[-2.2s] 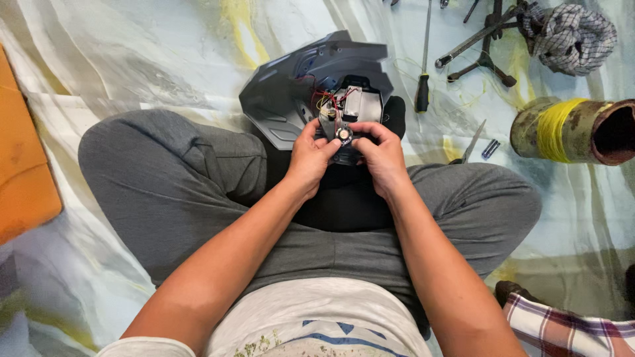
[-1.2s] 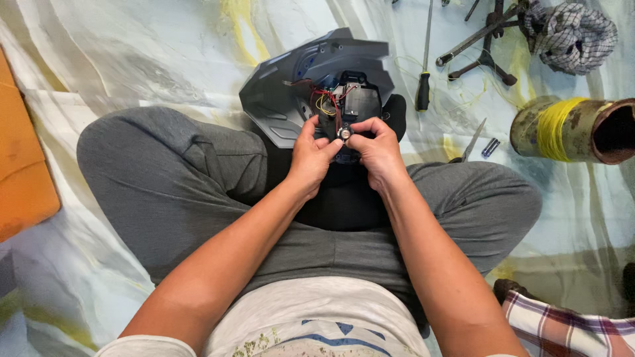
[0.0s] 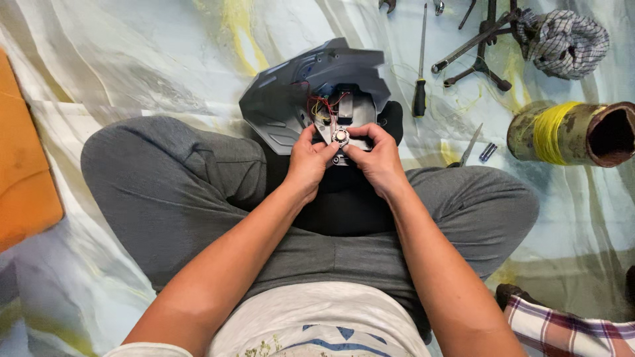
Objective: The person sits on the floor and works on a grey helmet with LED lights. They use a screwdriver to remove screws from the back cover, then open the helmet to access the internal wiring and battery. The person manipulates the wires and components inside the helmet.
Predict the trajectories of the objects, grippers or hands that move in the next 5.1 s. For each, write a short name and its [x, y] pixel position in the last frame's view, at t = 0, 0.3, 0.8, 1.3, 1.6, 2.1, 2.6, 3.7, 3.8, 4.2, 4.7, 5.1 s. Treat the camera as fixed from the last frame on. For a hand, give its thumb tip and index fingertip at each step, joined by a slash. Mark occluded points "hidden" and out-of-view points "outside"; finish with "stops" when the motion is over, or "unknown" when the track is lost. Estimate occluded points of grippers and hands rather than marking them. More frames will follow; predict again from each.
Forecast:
right hand: [343, 147]/[346, 133] [348, 140]/[348, 134] [351, 140]/[353, 136] [348, 132]/[348, 131] [347, 130]/[347, 131] [361, 139]/[355, 128] [361, 148]/[350, 131] [352, 130]/[351, 125] [352, 130]/[351, 124] [361, 134]/[357, 134] [360, 142]/[367, 127] [351, 148]/[354, 130]

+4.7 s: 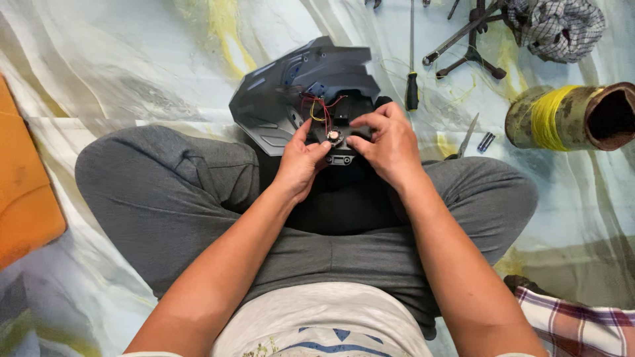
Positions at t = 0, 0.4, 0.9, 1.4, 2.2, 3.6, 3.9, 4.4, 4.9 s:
right hand: [350, 142]/[356, 126] [341, 149]/[344, 131] [341, 149]/[346, 134] [352, 134]/[362, 121] [350, 129]/[374, 118] [347, 133]/[345, 133] [350, 138]/[344, 127] [343, 146]/[342, 128] [347, 134]/[343, 128]

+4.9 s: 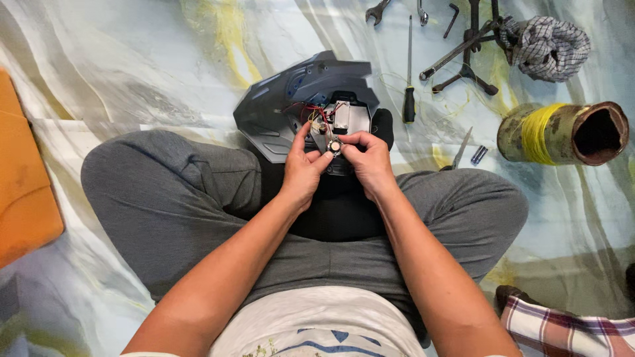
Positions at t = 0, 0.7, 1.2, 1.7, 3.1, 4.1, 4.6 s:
black plastic back cover with wiring: [342, 132] [350, 125] [352, 127] [358, 121] [361, 141] [351, 158] [347, 149]
left hand: [331, 154]/[310, 122] [327, 148]/[333, 128] [334, 154]/[337, 129] [326, 167]/[334, 145] [343, 160]/[340, 156] [335, 166]/[324, 148] [330, 168]/[312, 142]
right hand: [341, 144]/[337, 138] [374, 121]/[352, 123] [367, 121]/[345, 128] [366, 124]/[347, 130] [370, 165]/[368, 155] [330, 111]/[348, 106] [327, 88]/[332, 91]

